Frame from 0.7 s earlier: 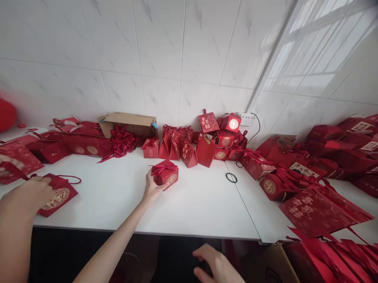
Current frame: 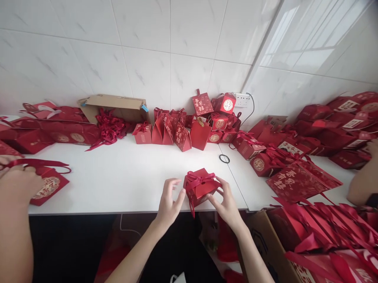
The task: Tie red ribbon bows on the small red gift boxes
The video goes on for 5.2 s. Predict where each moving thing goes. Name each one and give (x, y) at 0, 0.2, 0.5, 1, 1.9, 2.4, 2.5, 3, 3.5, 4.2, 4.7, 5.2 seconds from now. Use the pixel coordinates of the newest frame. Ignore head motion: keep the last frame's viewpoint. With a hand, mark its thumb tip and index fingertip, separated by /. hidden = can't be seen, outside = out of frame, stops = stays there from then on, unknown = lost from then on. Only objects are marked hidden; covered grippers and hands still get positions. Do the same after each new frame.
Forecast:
left hand: (183, 190)/(182, 185) (186, 181)/(185, 181) (191, 186)/(191, 184) (190, 184)/(193, 179) (191, 178)/(198, 174) (202, 185)/(203, 187) (202, 185)/(203, 187) (201, 186)/(201, 188) (202, 185)/(202, 187) (198, 179)/(199, 179) (193, 178)/(192, 181) (190, 182)/(188, 187)
right hand: (209, 193)/(214, 178) (209, 193)/(211, 181) (201, 198)/(206, 184) (195, 193)/(192, 190) (208, 199)/(200, 196) (200, 202)/(194, 203) (198, 202)/(193, 204) (195, 206)/(190, 209) (210, 201)/(214, 197) (227, 189)/(224, 195) (208, 180)/(211, 187) (211, 178)/(214, 188)

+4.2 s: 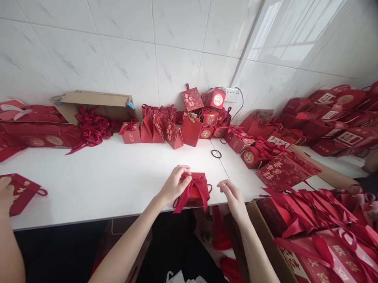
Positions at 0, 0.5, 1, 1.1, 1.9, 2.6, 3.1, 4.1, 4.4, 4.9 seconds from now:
red gift box with gold emblem and ribbon: (194, 189) (193, 190) (193, 190) (193, 190) (193, 191) (194, 191) (193, 189) (191, 184) (187, 158) (188, 157)
left hand: (190, 177)/(190, 177) (185, 176)/(184, 180) (181, 180)/(180, 185) (184, 183)/(180, 186) (176, 144)/(176, 151) (151, 139)/(152, 151) (188, 183)/(184, 183) (182, 171)/(173, 178) (179, 147)/(173, 153) (178, 153)/(172, 160)
right hand: (219, 185)/(216, 191) (200, 178)/(203, 184) (202, 176)/(206, 184) (206, 178)/(210, 184) (224, 148)/(221, 154) (245, 149)/(247, 171) (200, 184)/(208, 187) (202, 173)/(208, 180) (190, 146)/(192, 152) (189, 148)/(188, 150)

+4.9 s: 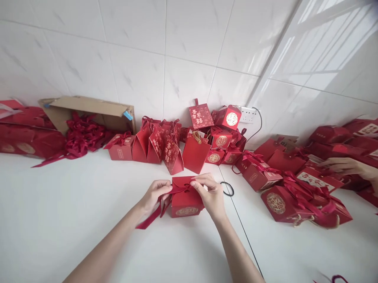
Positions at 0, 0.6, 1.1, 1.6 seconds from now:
red gift box with gold emblem and ribbon: (187, 197) (179, 211) (178, 216) (180, 215)
left hand: (173, 186)/(162, 196) (169, 196)/(159, 201) (170, 201)/(173, 200) (184, 186)/(182, 185)
right hand: (189, 183)/(188, 186) (183, 190)/(179, 190) (182, 191)/(186, 184) (181, 196)/(180, 196)

